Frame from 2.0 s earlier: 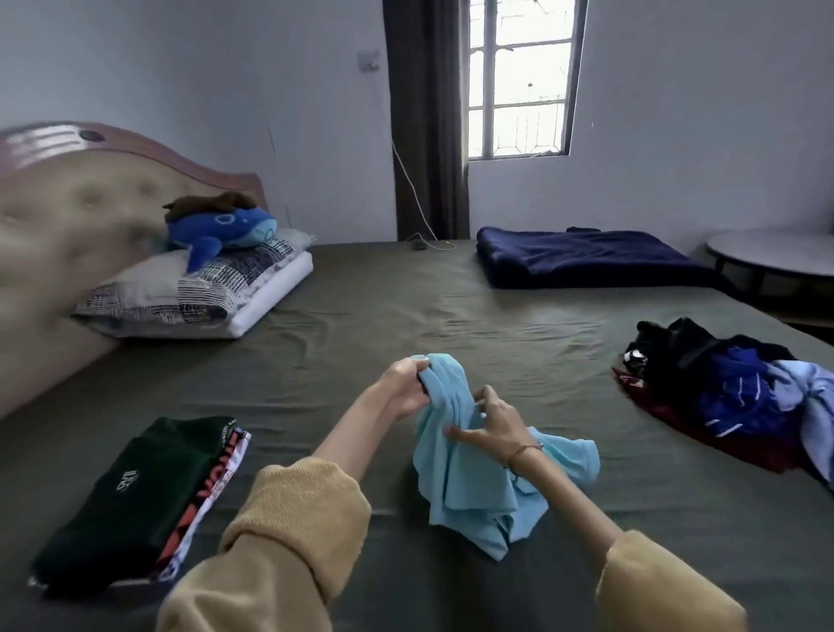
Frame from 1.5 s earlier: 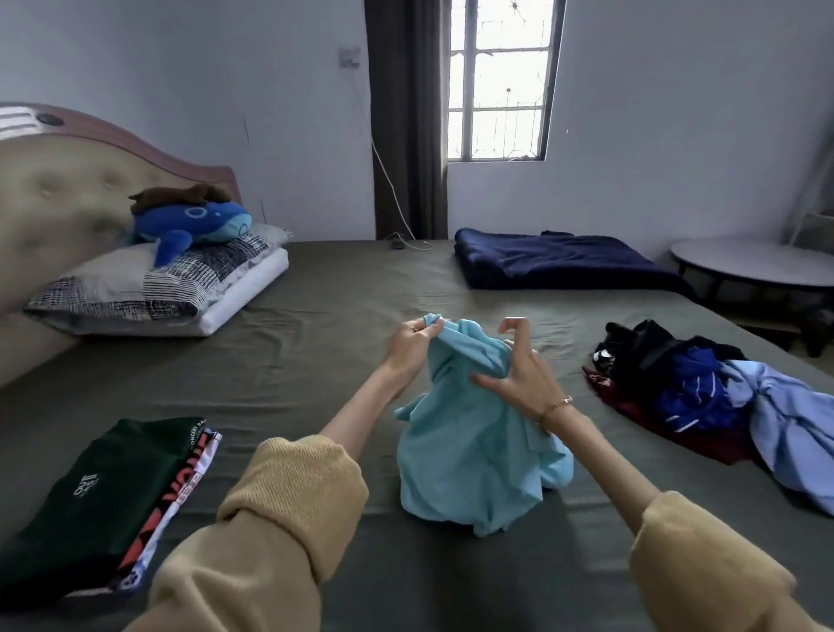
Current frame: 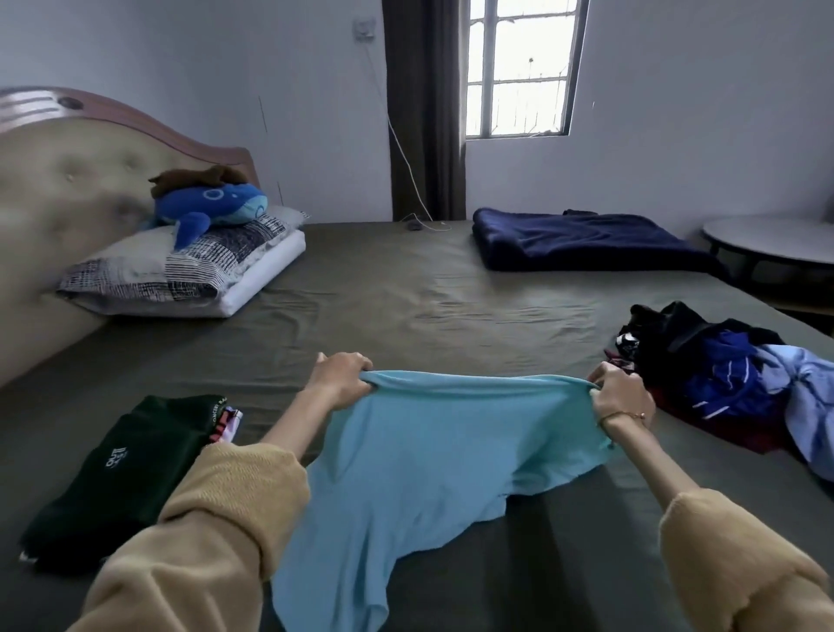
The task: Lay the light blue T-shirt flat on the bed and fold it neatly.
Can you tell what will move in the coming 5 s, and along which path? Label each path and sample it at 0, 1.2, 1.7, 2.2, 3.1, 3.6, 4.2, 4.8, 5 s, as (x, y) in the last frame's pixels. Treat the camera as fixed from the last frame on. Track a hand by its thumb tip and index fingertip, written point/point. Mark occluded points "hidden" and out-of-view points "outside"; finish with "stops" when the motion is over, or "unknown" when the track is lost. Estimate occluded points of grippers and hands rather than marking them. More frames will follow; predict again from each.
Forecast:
light blue T-shirt: (424, 456) (409, 473) (396, 472) (404, 458) (397, 244) (398, 225) (432, 217) (451, 160) (453, 232)
left hand: (372, 379)/(368, 384) (337, 418)/(343, 409) (310, 397)/(324, 396) (295, 354)/(308, 352) (273, 137)/(274, 140) (312, 158)/(317, 171) (342, 147)/(340, 158) (362, 154)/(364, 164) (367, 240)/(369, 251)
right hand: (598, 387)/(590, 381) (505, 460)/(512, 438) (522, 439)/(523, 448) (539, 365)/(540, 368) (575, 126)/(575, 133) (563, 109)/(562, 125) (546, 134)/(547, 134) (575, 147)/(571, 151) (577, 244)/(577, 249)

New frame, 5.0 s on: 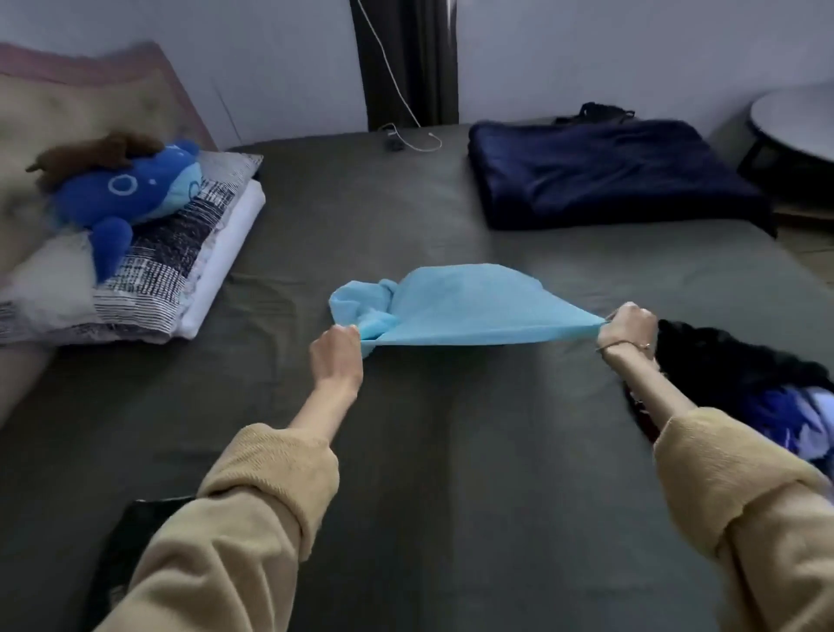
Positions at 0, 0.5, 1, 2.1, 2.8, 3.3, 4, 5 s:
light blue T-shirt: (453, 308) (463, 448) (468, 473) (485, 464) (419, 458) (417, 464) (406, 468) (427, 480)
left hand: (342, 333)/(347, 338) (379, 537)/(387, 533) (397, 567)/(402, 554) (373, 432)/(347, 422) (267, 461)/(262, 472) (271, 497)/(272, 491) (264, 514)/(265, 511) (297, 598)/(292, 606)
right hand: (616, 326)/(614, 322) (628, 563)/(625, 553) (632, 588)/(626, 578) (389, 461)/(402, 456) (312, 489)/(320, 470) (312, 523)/(309, 503) (281, 599)/(255, 603) (347, 573)/(373, 571)

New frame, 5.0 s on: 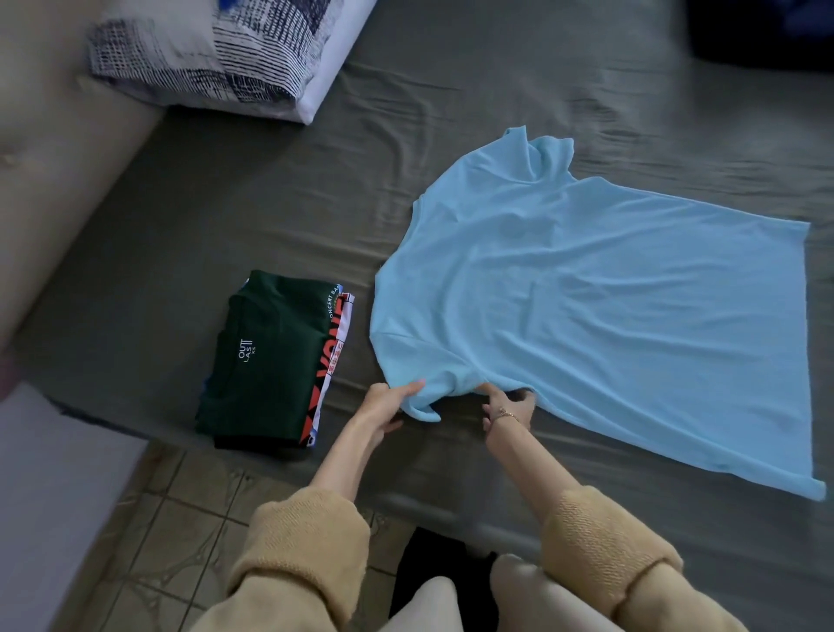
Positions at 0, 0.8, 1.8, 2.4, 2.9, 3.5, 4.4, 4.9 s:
light blue T-shirt: (586, 310) (589, 308) (581, 305) (575, 306) (568, 310) (562, 312) (533, 314) (527, 315)
left hand: (421, 387)/(414, 393) (385, 429)/(376, 422) (432, 380)/(431, 385) (476, 374)/(470, 374) (498, 400)/(509, 388) (523, 394)/(531, 389) (690, 469)/(688, 466) (705, 401)/(717, 392)
right hand: (472, 379)/(495, 386) (473, 438)/(478, 440) (471, 396)/(487, 415) (519, 400)/(532, 423) (514, 410)/(518, 406) (560, 406)/(558, 404) (794, 492)/(825, 487) (762, 424)/(757, 410)

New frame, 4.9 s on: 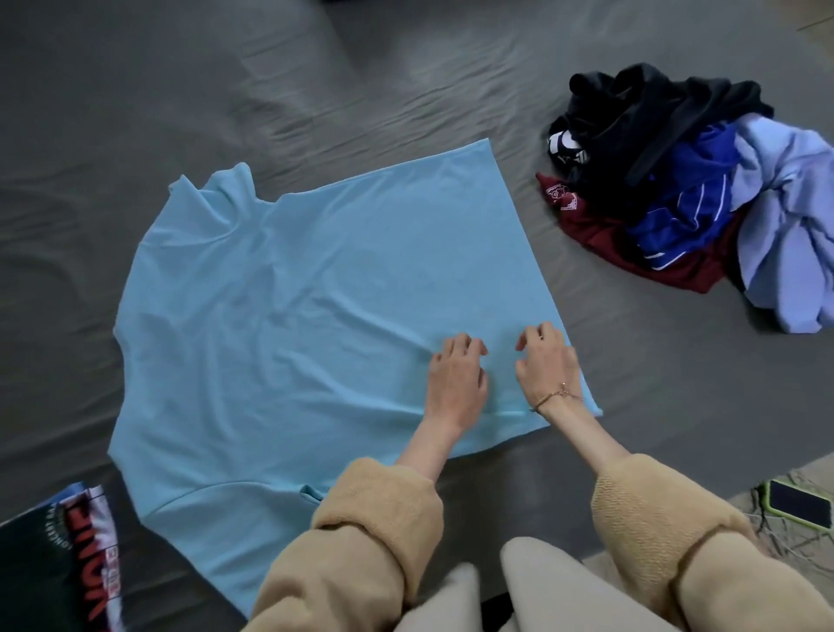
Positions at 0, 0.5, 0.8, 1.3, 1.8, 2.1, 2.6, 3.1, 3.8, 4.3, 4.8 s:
light blue T-shirt: (341, 341) (341, 341) (341, 341) (346, 330) (352, 326) (361, 330) (371, 324) (359, 318) (356, 307) stops
left hand: (475, 368)/(482, 352) (395, 235)/(381, 208) (395, 199)/(383, 174) (376, 166)/(377, 174) (370, 155)/(365, 174) (281, 180)/(285, 185) (214, 183)/(202, 203) (201, 192)/(183, 221) (210, 171)/(207, 161) (205, 147)/(208, 171) (208, 155)/(207, 169)
right hand: (529, 354)/(524, 341) (452, 232)/(452, 197) (440, 183)/(448, 155) (457, 149)/(466, 157) (439, 146)/(451, 153) (346, 173)/(365, 178) (238, 186)/(264, 191) (224, 182)/(245, 191) (244, 184)/(253, 184) (250, 185)/(256, 177) (255, 188)/(261, 162)

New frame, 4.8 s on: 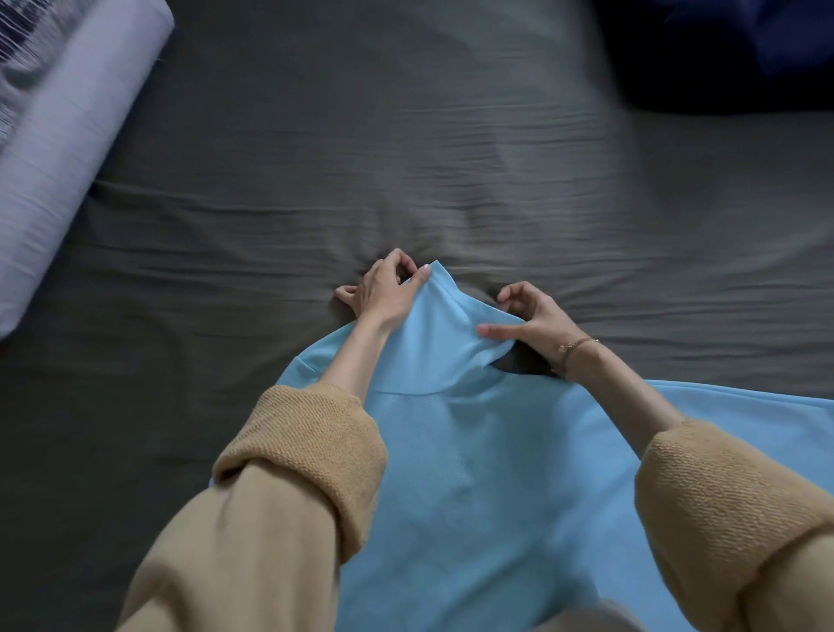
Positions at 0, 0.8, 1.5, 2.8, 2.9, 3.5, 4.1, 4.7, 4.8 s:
light blue T-shirt: (532, 532) (536, 532) (521, 551) (521, 551) (521, 551) (521, 551) outside outside outside
left hand: (422, 259)/(411, 274) (423, 277)/(405, 276) (364, 392)/(349, 330) outside outside outside outside outside outside
right hand: (476, 336)/(500, 306) (475, 383)/(478, 374) (361, 438)/(365, 355) outside outside outside outside outside outside

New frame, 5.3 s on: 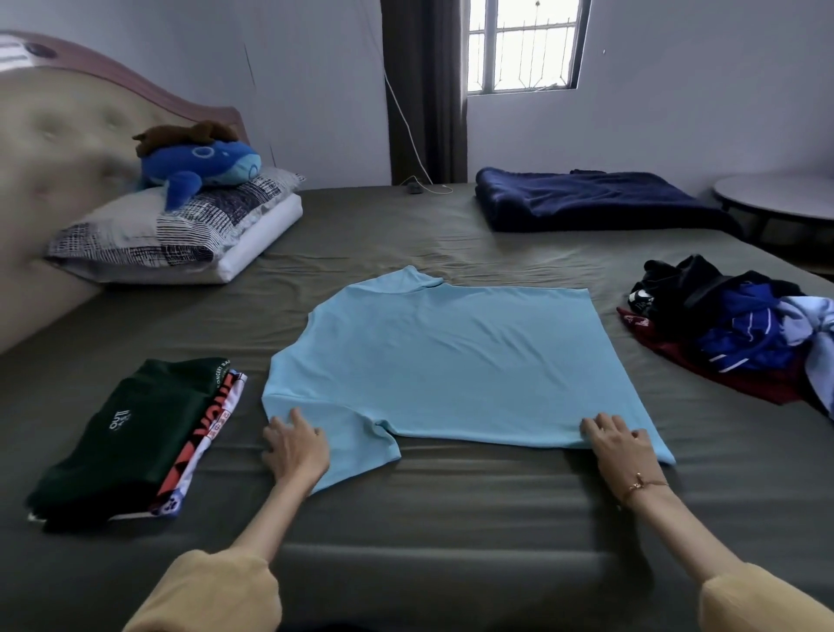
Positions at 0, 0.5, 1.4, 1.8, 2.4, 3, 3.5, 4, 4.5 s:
left hand: (312, 430)/(294, 414) (283, 444)/(276, 443) (264, 397)/(260, 404) (310, 347)/(314, 352) (344, 347)/(329, 342) (449, 353)/(447, 346) (441, 341)/(442, 346) (480, 347)/(471, 329) (467, 365)/(464, 342)
right hand: (614, 451)/(591, 434) (614, 440)/(601, 428) (620, 423)/(625, 422) (599, 372)/(613, 379) (580, 364)/(597, 364) (593, 370)/(591, 365) (584, 353)/(589, 360) (538, 359)/(546, 342) (534, 368)/(546, 345)

